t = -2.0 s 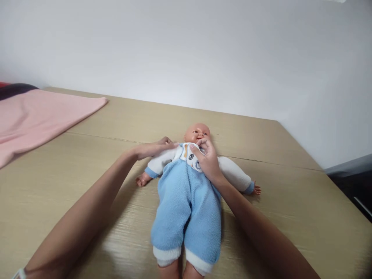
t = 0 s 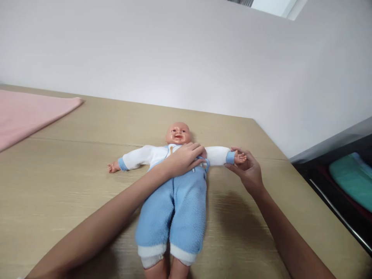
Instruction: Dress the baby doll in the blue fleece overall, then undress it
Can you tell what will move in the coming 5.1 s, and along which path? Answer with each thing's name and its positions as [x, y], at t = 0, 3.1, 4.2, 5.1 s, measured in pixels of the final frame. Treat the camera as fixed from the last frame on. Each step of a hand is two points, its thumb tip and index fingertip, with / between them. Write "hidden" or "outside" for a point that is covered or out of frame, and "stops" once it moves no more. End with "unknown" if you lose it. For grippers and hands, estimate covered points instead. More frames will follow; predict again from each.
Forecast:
left hand: [207, 160]/[204, 159] [189, 148]/[193, 147] [190, 146]/[198, 144] [155, 181]/[155, 171]

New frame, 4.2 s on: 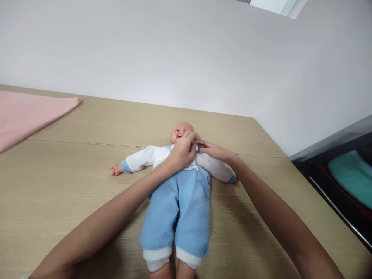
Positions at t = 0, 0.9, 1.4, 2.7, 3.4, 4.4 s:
baby doll in white top: [180, 177] [180, 182] [180, 182] [180, 183] [178, 180] [155, 169]
blue fleece overall: [178, 198] [178, 198] [180, 192] [178, 200] [173, 203] [154, 194]
left hand: [193, 146]/[201, 144] [159, 183]/[159, 172] outside/[147, 243] [209, 175]/[211, 157] [195, 145]/[191, 141] [138, 131]/[151, 130]
right hand: [197, 150]/[194, 148] [206, 174]/[208, 180] [208, 172]/[210, 171] [230, 175]/[233, 162] [198, 177]/[194, 170] [167, 158]/[163, 152]

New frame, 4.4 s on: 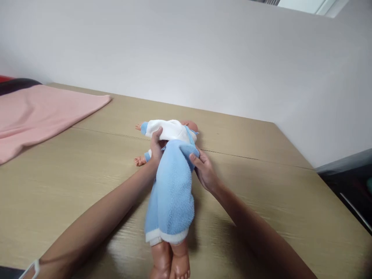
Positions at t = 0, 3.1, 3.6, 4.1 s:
blue fleece overall: [173, 184] [153, 175] [161, 179] [171, 185]
right hand: [188, 152]/[182, 148] [189, 161]/[183, 158] [192, 162]/[189, 152] [213, 169]/[203, 163]

